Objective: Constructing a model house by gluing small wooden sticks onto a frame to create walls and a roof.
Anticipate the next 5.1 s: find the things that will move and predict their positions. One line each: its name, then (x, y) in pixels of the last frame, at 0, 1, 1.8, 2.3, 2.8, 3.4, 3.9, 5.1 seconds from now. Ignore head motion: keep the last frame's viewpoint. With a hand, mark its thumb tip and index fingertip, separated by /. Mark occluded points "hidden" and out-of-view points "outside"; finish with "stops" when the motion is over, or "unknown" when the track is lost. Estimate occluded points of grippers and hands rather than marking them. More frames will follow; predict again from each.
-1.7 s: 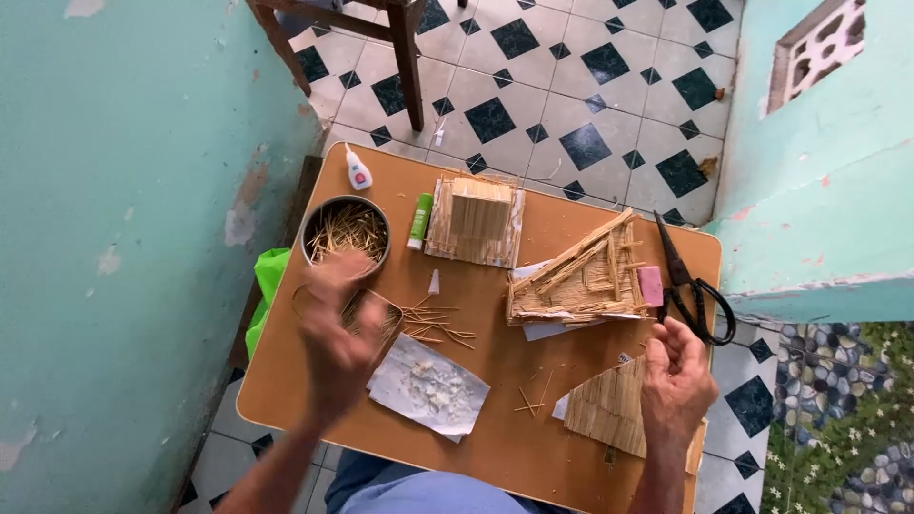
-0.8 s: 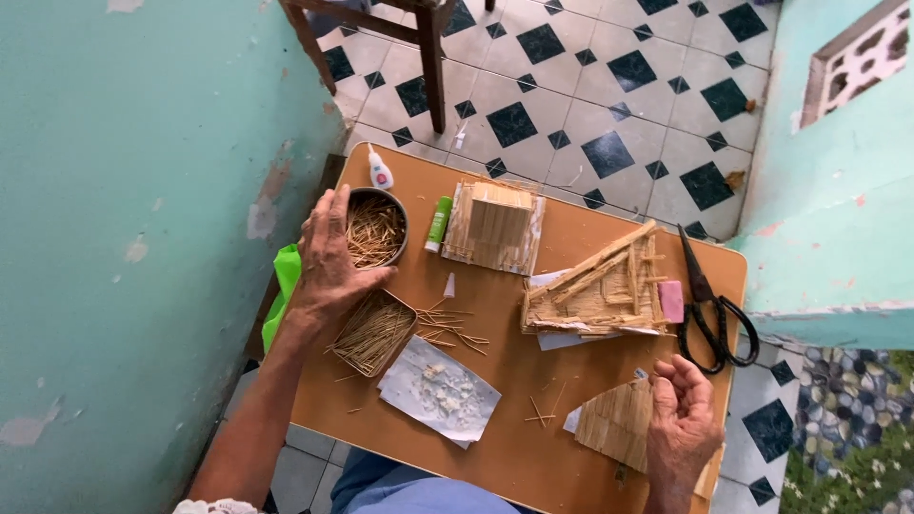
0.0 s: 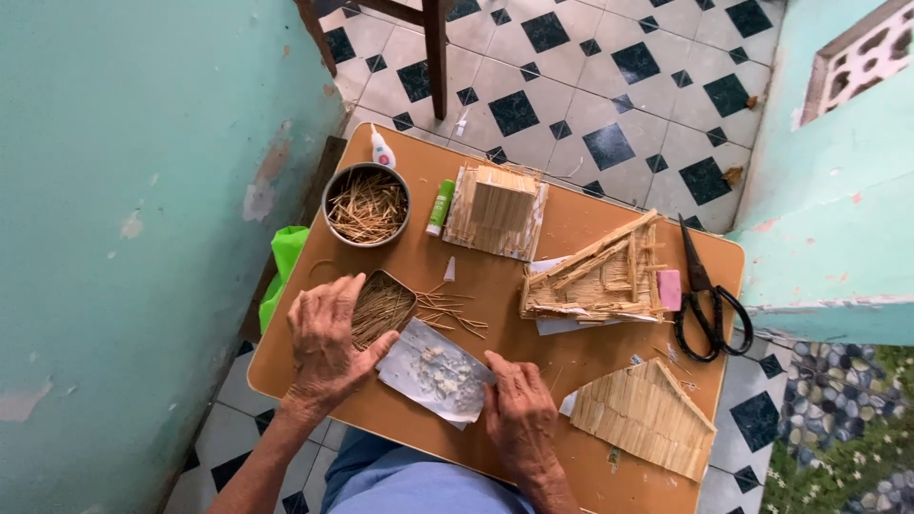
rectangular tin of thin sticks: (376, 310) (374, 308) (301, 303) (322, 303) (341, 283) (347, 284) (348, 285) (336, 288)
glue-stained white paper: (436, 371) (435, 374) (423, 378) (407, 372) (371, 353) stops
left hand: (396, 333)/(361, 276) (384, 332)/(366, 274) (319, 324)/(287, 273) (335, 329)/(308, 275) (350, 307)/(326, 254) (349, 315)/(334, 255) (354, 310)/(333, 258) (485, 353)/(496, 342)
right hand: (486, 383)/(489, 352) (491, 386)/(488, 362) (473, 405)/(469, 372) (455, 395)/(446, 372) (414, 393)/(403, 376) (447, 358)/(453, 312) (457, 353)/(444, 324) (692, 430)/(719, 430)

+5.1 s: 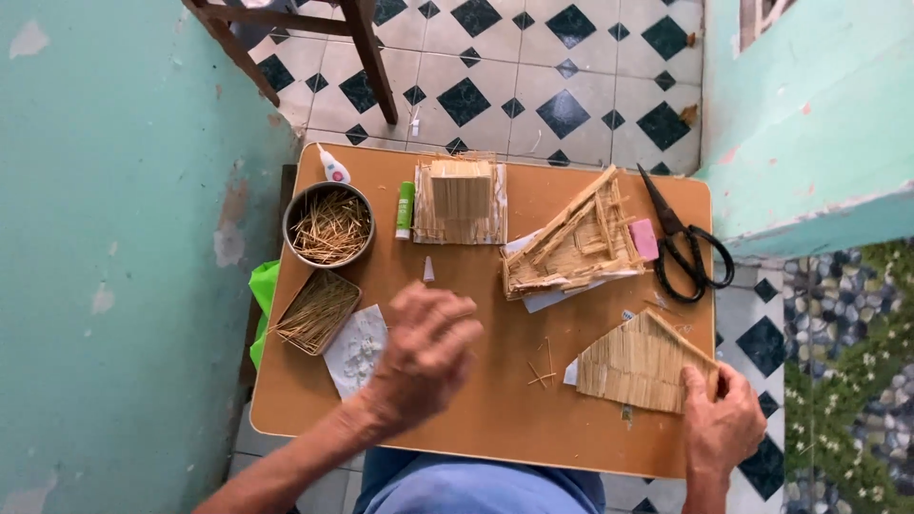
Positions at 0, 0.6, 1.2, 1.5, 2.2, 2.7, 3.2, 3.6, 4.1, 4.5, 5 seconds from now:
house-shaped stick wall panel: (643, 366) (729, 398) (596, 362) (575, 353) (584, 357) stops
black scissors: (680, 237) (680, 237) (680, 237) (680, 237) (676, 236) (766, 252) (725, 248) (721, 233) (711, 226) (700, 230) (724, 289)
triangular stick house frame: (578, 244) (578, 244) (578, 244) (578, 244) (578, 244) (580, 242) (584, 240) (599, 226) (601, 215) stops
left hand: (469, 345)/(478, 331) (574, 443)/(603, 395) (484, 338)/(486, 307) (510, 330)/(505, 282) (527, 329)/(514, 281) (532, 324)/(517, 282) (539, 324)/(523, 282) (558, 303)/(539, 262) (548, 274)/(534, 236) (546, 261)/(527, 221) (567, 315)/(565, 258)
right hand: (694, 372)/(720, 366) (834, 413)/(824, 393) (668, 356)/(665, 346) (643, 352)/(646, 334) (691, 281)/(704, 251) (731, 295)/(729, 263) (678, 287)/(687, 272) (681, 272)/(694, 261) (665, 268)/(676, 256) (656, 272)/(668, 258) (702, 324)/(716, 315)

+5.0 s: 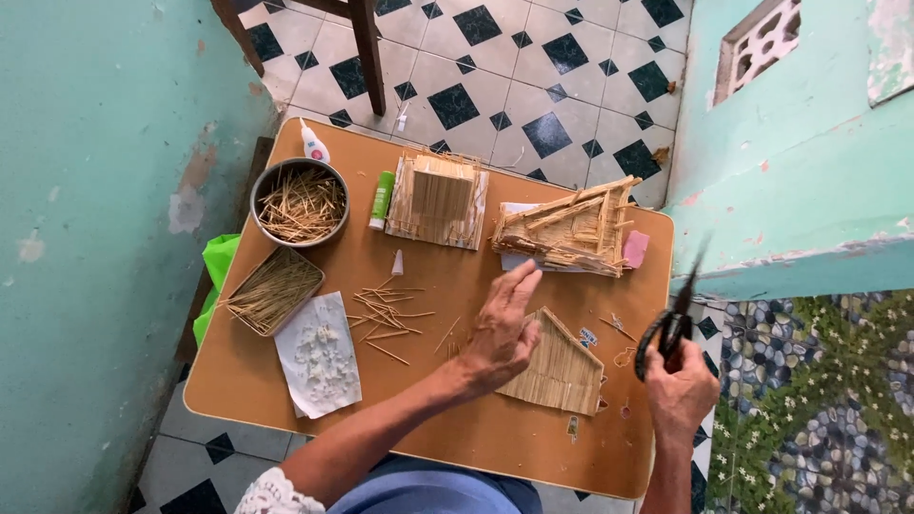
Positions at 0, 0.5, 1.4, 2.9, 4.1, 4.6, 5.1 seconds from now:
black scissors: (677, 317) (644, 316) (633, 357) stops
left hand: (530, 323)/(536, 267) (538, 299)/(548, 248) (539, 318)/(545, 302) (536, 328)/(537, 317) (549, 325)/(553, 310) (544, 330)/(548, 317) (554, 319)/(558, 307)
right hand: (652, 348)/(666, 341) (632, 351)/(649, 354) (628, 279)/(637, 262) (614, 267)/(614, 265) stops

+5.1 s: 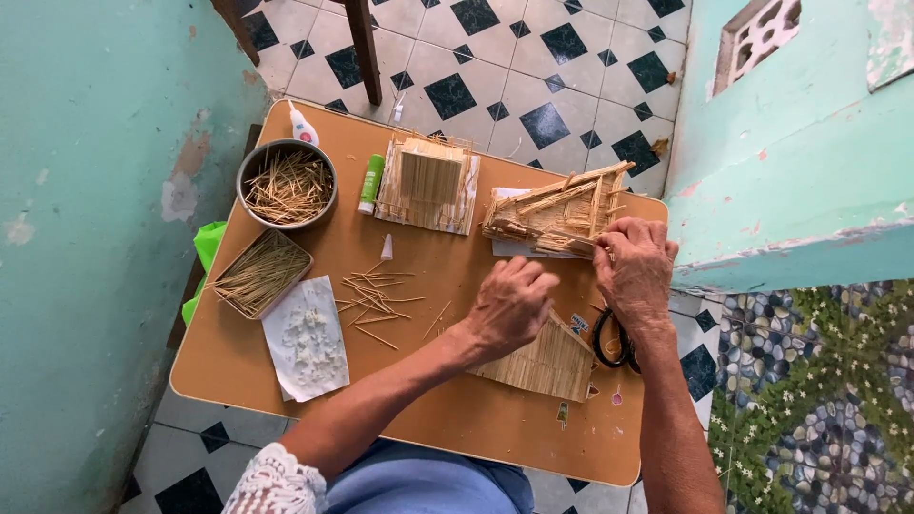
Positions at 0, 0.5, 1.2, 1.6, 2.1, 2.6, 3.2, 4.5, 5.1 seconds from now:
left hand: (543, 304)/(547, 291) (576, 236)/(584, 238) (594, 241)/(599, 228) (594, 236)/(598, 224) (597, 238)/(601, 230) (598, 237)/(605, 234) (592, 238)/(600, 232) (617, 245)/(613, 230) (607, 260)/(603, 243)

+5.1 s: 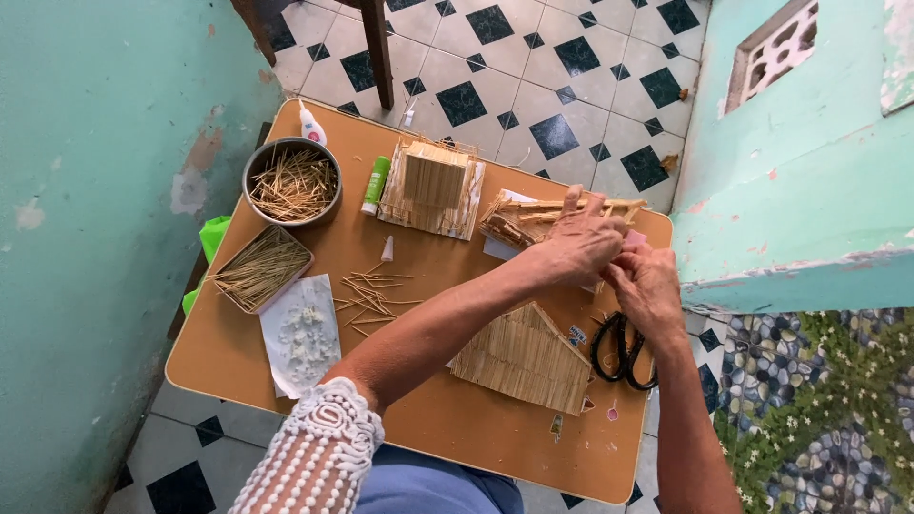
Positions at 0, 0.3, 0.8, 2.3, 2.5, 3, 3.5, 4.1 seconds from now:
left hand: (608, 272)/(605, 255) (588, 283)/(586, 270) (576, 275)/(582, 277) (586, 288)/(590, 284) (577, 281)/(586, 282) (573, 278)/(586, 280) (569, 282)/(590, 279) (582, 275)/(593, 271)
right hand: (598, 263)/(598, 273) (582, 278)/(584, 285) (577, 299)/(587, 289) (577, 300)/(585, 296) (590, 291)/(605, 286) (464, 340)/(456, 333) (458, 325)/(451, 321) (455, 332)/(447, 308)

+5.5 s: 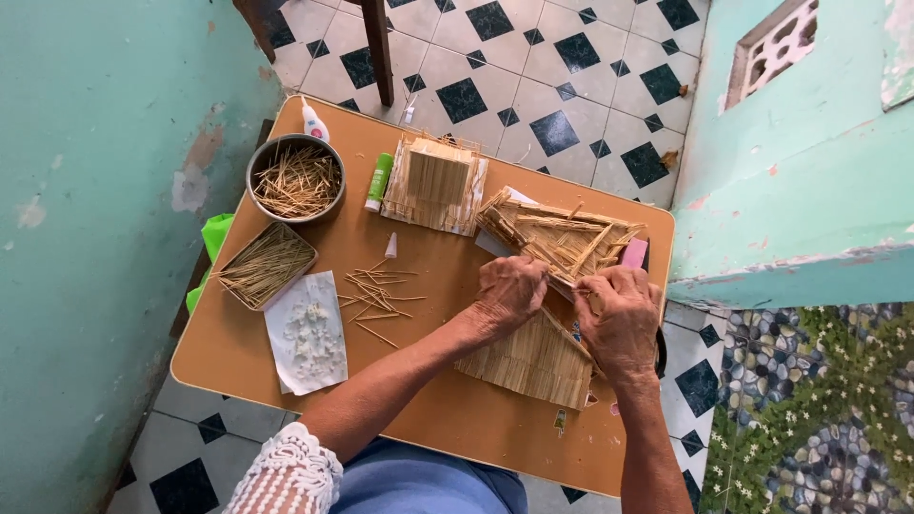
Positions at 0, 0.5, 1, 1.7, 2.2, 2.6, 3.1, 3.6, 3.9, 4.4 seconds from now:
thin wooden stick: (563, 280) (564, 276) (565, 276) (575, 272) (605, 268) (584, 280) (564, 273) (561, 269) stops
right hand: (576, 293)/(582, 288) (577, 289)/(581, 285) (575, 289)/(581, 285) (593, 293)/(589, 280) (632, 280)/(611, 277) (609, 275)/(608, 273) (571, 279)/(578, 281) (565, 271)/(572, 275) stops

